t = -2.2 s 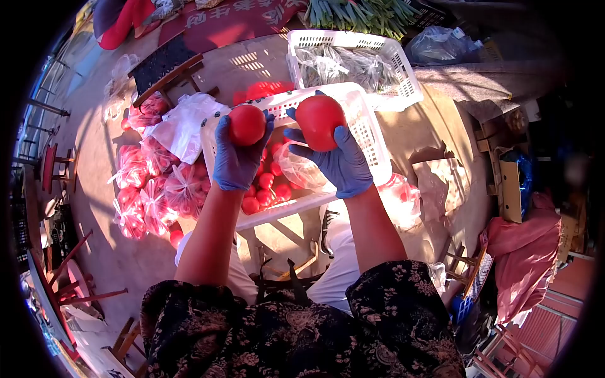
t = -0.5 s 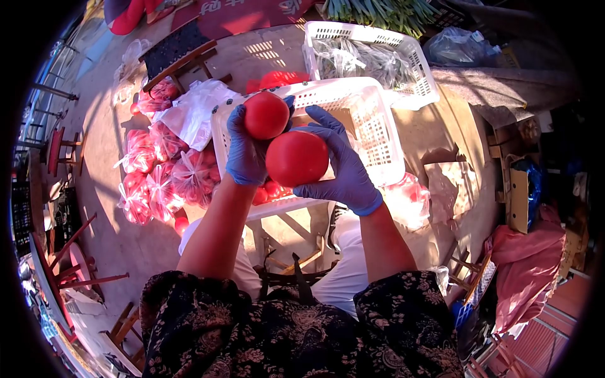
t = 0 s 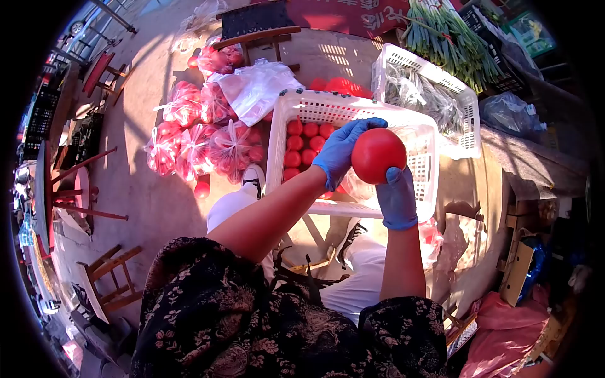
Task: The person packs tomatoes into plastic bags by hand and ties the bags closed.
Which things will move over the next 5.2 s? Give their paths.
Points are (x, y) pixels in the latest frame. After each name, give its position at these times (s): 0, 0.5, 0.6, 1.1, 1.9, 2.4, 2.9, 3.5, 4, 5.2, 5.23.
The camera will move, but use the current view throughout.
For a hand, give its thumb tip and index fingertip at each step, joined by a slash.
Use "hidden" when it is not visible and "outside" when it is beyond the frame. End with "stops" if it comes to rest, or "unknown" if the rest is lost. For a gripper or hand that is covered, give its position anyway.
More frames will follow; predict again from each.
clear plastic bag: (357, 186) (357, 186) (357, 186) (357, 186) (357, 186) (357, 186) (357, 186) (375, 166) (378, 164) (403, 175) (403, 175)
red tomato: (376, 123) (398, 124) (395, 125) (396, 131) (387, 138) (378, 134) (432, 120) (382, 179) hidden (392, 185) (392, 185)
large red tomato: (378, 156) (369, 137) (367, 137) (368, 138) (353, 150) (354, 149) (465, 129) (373, 172) (364, 169) stops
left hand: (365, 122)/(381, 125) (376, 162)/(374, 107) (373, 161)/(372, 110) (378, 159)/(374, 115) (357, 122)/(363, 125) (339, 114)/(351, 122) (341, 92)/(345, 95) (359, 143)/(358, 146) (369, 146)/(370, 146) (422, 242)/(427, 243) (422, 242)/(427, 243)
right hand: (394, 170)/(383, 138) (352, 158)/(390, 122) (350, 160)/(385, 123) (353, 161)/(385, 128) (343, 166)/(376, 133) (346, 172)/(368, 137) (485, 152)/(453, 118) (375, 169)/(375, 171) (366, 169)/(375, 167) (419, 235)/(417, 232) (421, 232)/(420, 229)

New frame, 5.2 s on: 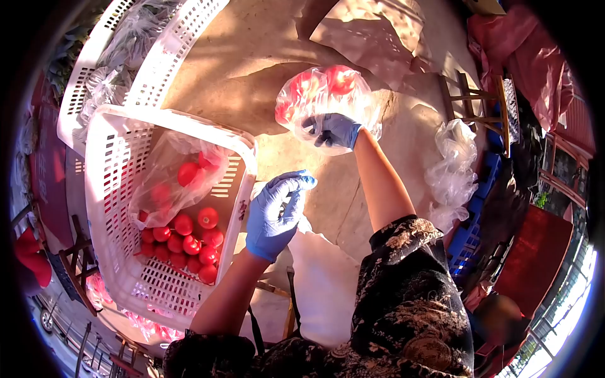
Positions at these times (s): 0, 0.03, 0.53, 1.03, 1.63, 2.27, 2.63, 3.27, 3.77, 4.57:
red tomato: hidden hidden hidden hidden hidden hidden (358, 116) (167, 187) (173, 189) (147, 221)
thin plastic bag with a few tomatoes: (328, 102) (328, 102) (316, 104) (314, 108) (317, 103) (326, 102) (323, 108) stops
left hand: (299, 195)/(307, 183) (300, 194)/(308, 183) (305, 206)/(314, 197) (297, 212)/(307, 203) (291, 212)/(300, 202) (294, 206)/(303, 199) (300, 180)/(307, 166) (148, 157)/(169, 132) (202, 185)/(160, 160) (171, 189)/(172, 179)
right hand: (313, 123)/(306, 124) (309, 119)/(302, 119) (286, 108)/(287, 108) (287, 106)/(290, 98) (281, 114)/(290, 101) (319, 118)/(321, 116) (346, 111)/(363, 104) (172, 216)/(156, 159) (197, 127)/(176, 141) (151, 224)/(153, 194)

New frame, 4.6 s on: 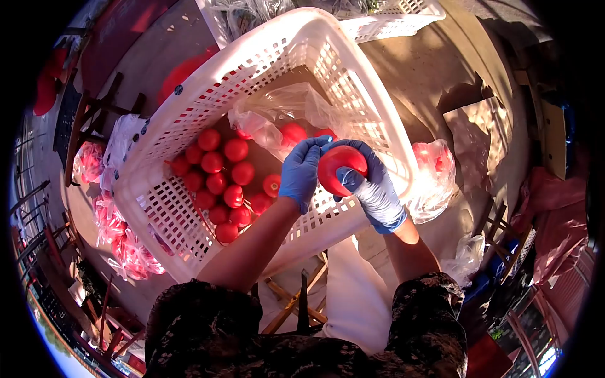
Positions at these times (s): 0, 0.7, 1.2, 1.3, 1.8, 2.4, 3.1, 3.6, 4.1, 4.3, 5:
clear plastic bag: (282, 121) (286, 136) (288, 130) (288, 130) (288, 130) (296, 124) (290, 129) (274, 129) (286, 123) stops
red tomato: (341, 170) (306, 123) (307, 117) (307, 117) (307, 117) hidden hidden hidden hidden hidden hidden
red tomato: (273, 185) (273, 185) (264, 185) (262, 185) (279, 140) (310, 112) hidden hidden hidden hidden hidden
pair of red tomatoes: hidden hidden (238, 171) (241, 164) (240, 162) (209, 124) (284, 119) hidden hidden hidden hidden
red tomato: hidden hidden hidden hidden hidden hidden hidden (204, 162) (207, 161) (208, 160) (208, 139)
red tomato: hidden hidden hidden hidden hidden hidden (209, 139) (209, 139) (209, 139) (204, 140) (228, 130)
left hand: (315, 146)/(321, 138) (239, 150)/(241, 138) (237, 165)/(237, 143) (242, 175)/(245, 151) (237, 184)/(243, 157) (166, 145)/(218, 97) (294, 132)/(283, 107) (264, 148)/(263, 133) (220, 166)/(211, 147) (220, 164)/(202, 152) (232, 165)/(221, 155)
right hand: (338, 174)/(338, 146) (294, 115)/(309, 113) (251, 192)/(251, 188) (263, 192)/(261, 189) (271, 163)/(270, 136) (319, 130)/(317, 126) (304, 154)/(312, 134) (264, 140)/(270, 125) (236, 137)/(234, 123) (217, 146)/(206, 130) (206, 135)/(205, 126)

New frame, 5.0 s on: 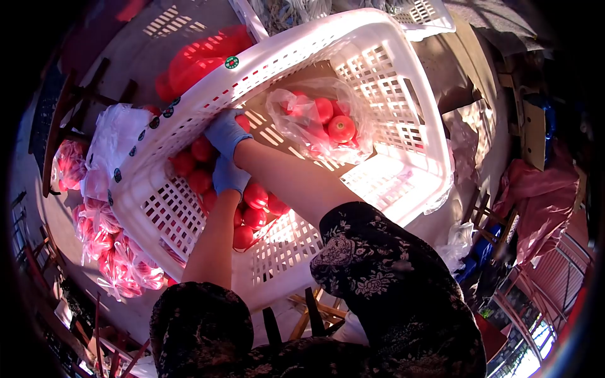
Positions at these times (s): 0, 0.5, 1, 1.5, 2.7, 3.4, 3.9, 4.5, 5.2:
clear plastic bag: (320, 118) (320, 118) (320, 118) (310, 118) (302, 131) (266, 146) (267, 138) (278, 118) (271, 129)
red tomato: (244, 130) (267, 100) (294, 133) hidden hidden hidden hidden hidden hidden
red tomato: (241, 124) (307, 134) (303, 198) (286, 116) hidden hidden hidden hidden hidden
pair of red tomatoes: hidden hidden hidden hidden (277, 200) (250, 209) (252, 198) (277, 159) (263, 123)
thin red strip: hidden hidden hidden hidden hidden hidden (229, 245) (275, 184) (292, 172)
left hand: (249, 162)/(234, 151) (257, 97)/(263, 89) (304, 144)/(284, 118) (267, 142)/(265, 139) (228, 150)/(244, 129) (215, 137)/(220, 133) (225, 132)/(228, 132) (225, 131)/(224, 136) (226, 137)/(232, 134)
right hand: (219, 128)/(216, 118) (312, 150)/(306, 127) (325, 206)/(305, 178) (296, 128)/(301, 107) (373, 91)/(367, 93) (256, 228)/(254, 198) (255, 212)/(259, 179) (274, 146)/(259, 153) (277, 147)/(274, 119)

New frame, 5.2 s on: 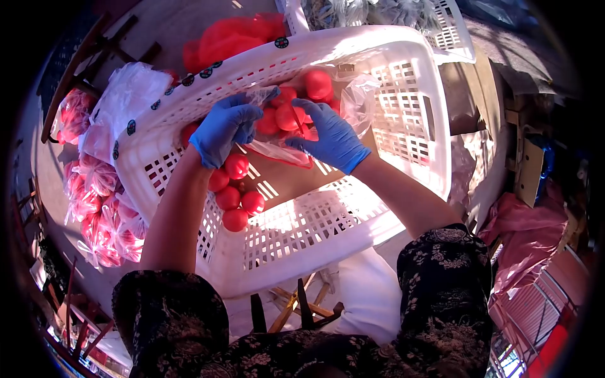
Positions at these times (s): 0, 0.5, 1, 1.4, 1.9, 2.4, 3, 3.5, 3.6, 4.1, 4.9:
clear plastic bag: (312, 112) (311, 116) (330, 124) (381, 150) (300, 143) (314, 133) (341, 151) (287, 140) (282, 138) (288, 139) (307, 143)
thin red strip: (308, 161) (307, 191) (307, 191) (307, 191) (307, 191) (307, 191) (307, 191) (307, 191) (307, 191) (307, 191) hidden
red tomato: (252, 201) (252, 201) (252, 201) (252, 201) (252, 201) (252, 201) (252, 201) (247, 206) (249, 206) (297, 110) hidden
left hand: (259, 111)/(264, 110) (267, 122)/(280, 103) (283, 130)/(295, 118) (298, 123)/(310, 119) (236, 134)/(247, 139) (240, 168)/(252, 150) (270, 182)/(280, 175) (214, 169)/(227, 153) (216, 169)/(228, 155) (220, 170)/(233, 155) (302, 160)/(308, 159)
right hand: (299, 134)/(300, 108) (310, 158)/(318, 145) (398, 115)/(386, 125) (463, 138)/(436, 120) (351, 177)/(356, 166) (330, 201)/(325, 187) (340, 191)/(340, 180) (251, 217)/(250, 198) (259, 219)/(254, 202) (288, 151)/(286, 119) (345, 163)/(319, 154)

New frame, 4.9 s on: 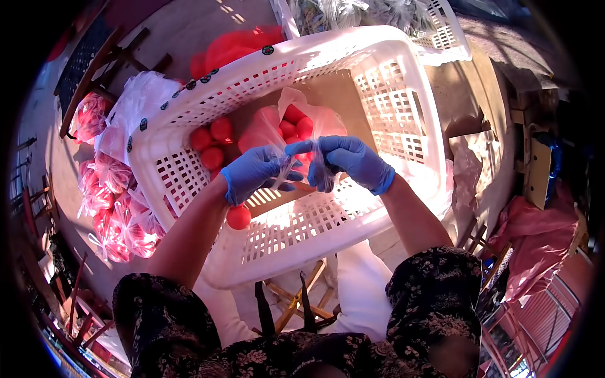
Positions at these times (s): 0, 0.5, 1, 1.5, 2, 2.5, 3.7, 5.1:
clear plastic bag: (293, 137) (298, 138) (292, 139) (296, 136) (288, 138) (282, 129) (116, 291) hidden
left hand: (288, 152)/(298, 154) (302, 149)/(306, 151) (246, 122)/(249, 131) (277, 154)/(290, 129) (272, 147)/(273, 143) (289, 145)/(287, 139) (120, 306)/(117, 307) (377, 245)/(403, 187)
right hand: (328, 153)/(304, 147) (305, 165)/(302, 163) (322, 144)/(329, 149) (322, 146)/(304, 157) (325, 129)/(318, 139) (283, 145)/(279, 131) (129, 284)/(131, 268) (397, 191)/(396, 175)

